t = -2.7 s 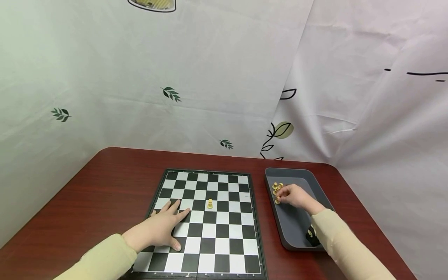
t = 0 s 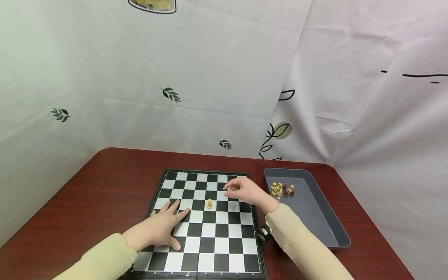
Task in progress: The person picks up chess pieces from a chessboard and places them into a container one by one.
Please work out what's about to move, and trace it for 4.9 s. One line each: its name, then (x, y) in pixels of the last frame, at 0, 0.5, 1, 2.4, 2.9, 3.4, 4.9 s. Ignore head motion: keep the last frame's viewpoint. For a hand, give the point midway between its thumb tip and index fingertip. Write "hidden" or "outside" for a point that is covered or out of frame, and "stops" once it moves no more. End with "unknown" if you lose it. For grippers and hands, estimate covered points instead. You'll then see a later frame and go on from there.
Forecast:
light gold chess pawn: (209, 204) (209, 204) (209, 204) (209, 203) (215, 203) (226, 199) (279, 188)
right hand: (221, 195) (209, 201) (204, 205) (203, 204) (210, 203) (220, 200) (276, 189)

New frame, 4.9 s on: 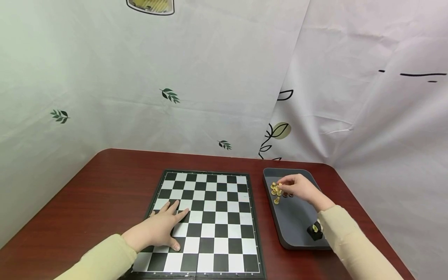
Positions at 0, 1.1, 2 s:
light gold chess pawn: (279, 188) (281, 198) (281, 201)
right hand: (275, 189) (279, 201) (280, 203)

